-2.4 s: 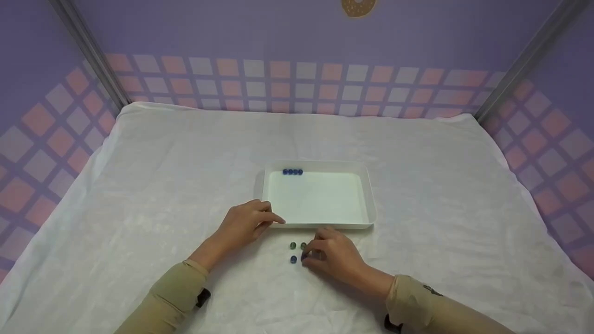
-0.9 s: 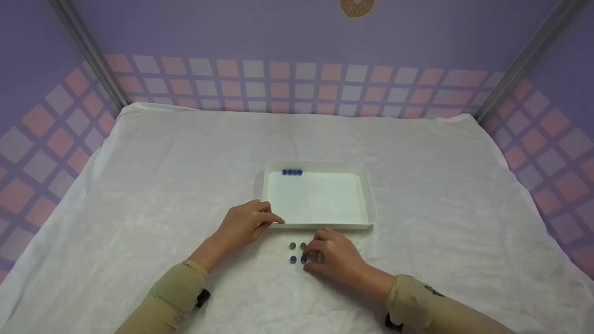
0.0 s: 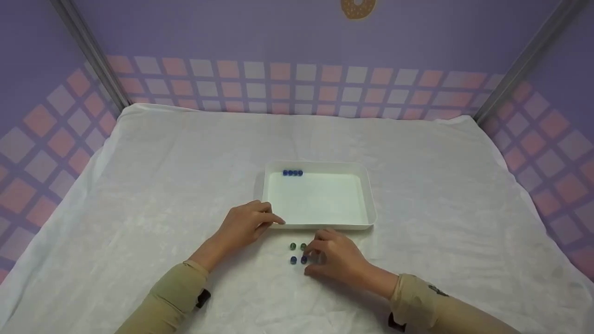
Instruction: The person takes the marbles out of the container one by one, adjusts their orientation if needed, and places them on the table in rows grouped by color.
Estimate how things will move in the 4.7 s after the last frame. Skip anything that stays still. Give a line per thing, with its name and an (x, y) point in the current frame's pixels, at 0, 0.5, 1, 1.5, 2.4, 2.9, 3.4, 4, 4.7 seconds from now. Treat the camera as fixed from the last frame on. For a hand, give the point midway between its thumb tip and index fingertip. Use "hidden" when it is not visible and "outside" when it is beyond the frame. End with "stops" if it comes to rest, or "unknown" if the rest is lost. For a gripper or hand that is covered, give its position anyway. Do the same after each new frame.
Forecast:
right hand: (301, 258) (307, 242) (310, 231) (314, 207) (309, 168) (298, 161) (298, 164) (299, 169) (301, 169)

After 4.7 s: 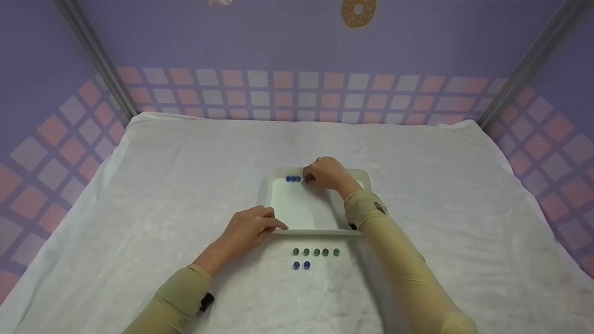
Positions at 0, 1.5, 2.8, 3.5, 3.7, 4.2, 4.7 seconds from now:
blue glass marble: (307, 179) (295, 162) (313, 223) (317, 254) (317, 258) (317, 263) (317, 264)
right hand: (304, 175) (291, 159) (310, 222) (313, 251) (313, 256) (313, 261) (314, 261)

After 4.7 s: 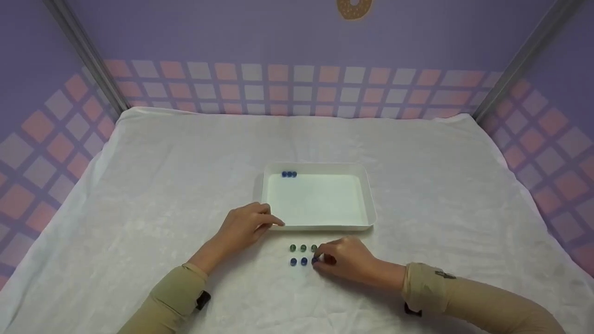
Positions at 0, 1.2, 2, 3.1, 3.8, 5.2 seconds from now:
right hand: (311, 257) (311, 257) (311, 259) (317, 244) (327, 223) (301, 169)

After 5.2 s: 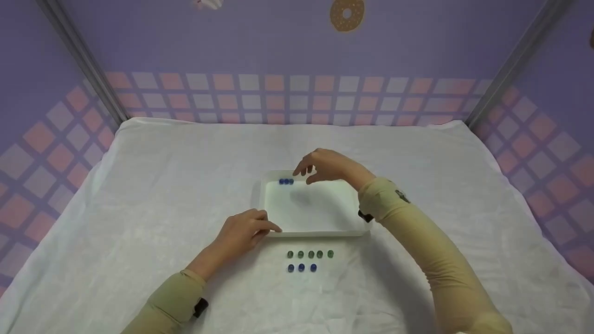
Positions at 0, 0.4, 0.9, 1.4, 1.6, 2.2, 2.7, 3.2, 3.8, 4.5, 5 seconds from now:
blue glass marble: (291, 182) (291, 182) (291, 182) (291, 182) (291, 182) (294, 182) (294, 180) (294, 170) (299, 189) (314, 219) (320, 240)
right hand: (297, 176) (291, 173) (292, 175) (291, 177) (291, 177) (292, 177) (291, 179) (290, 167) (297, 186) (312, 217) (316, 238)

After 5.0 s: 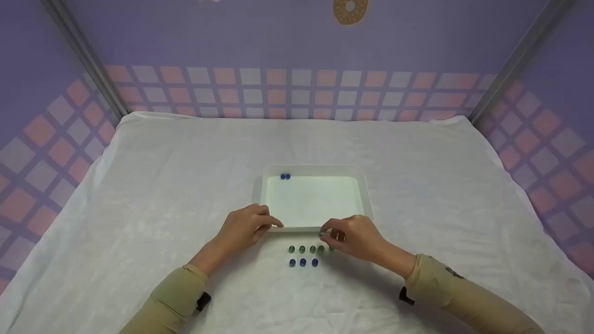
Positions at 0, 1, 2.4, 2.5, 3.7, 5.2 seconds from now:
blue glass marble: (322, 235) (324, 259) stops
right hand: (318, 233) (320, 255) (319, 258) (318, 258) (319, 250) (299, 177)

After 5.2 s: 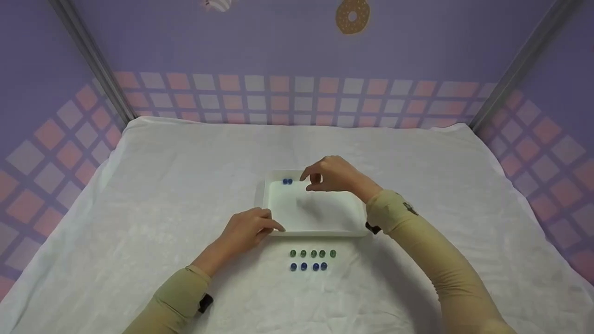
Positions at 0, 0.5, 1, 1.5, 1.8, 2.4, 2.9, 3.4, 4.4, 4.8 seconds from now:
blue glass marble: (290, 181) (290, 181) (290, 181) (290, 181) (290, 181) (294, 182) (298, 181) (297, 170) (311, 196) (323, 220)
right hand: (301, 182) (294, 170) (290, 174) (290, 179) (291, 178) (295, 178) (295, 178) (294, 168) (308, 194) (321, 219)

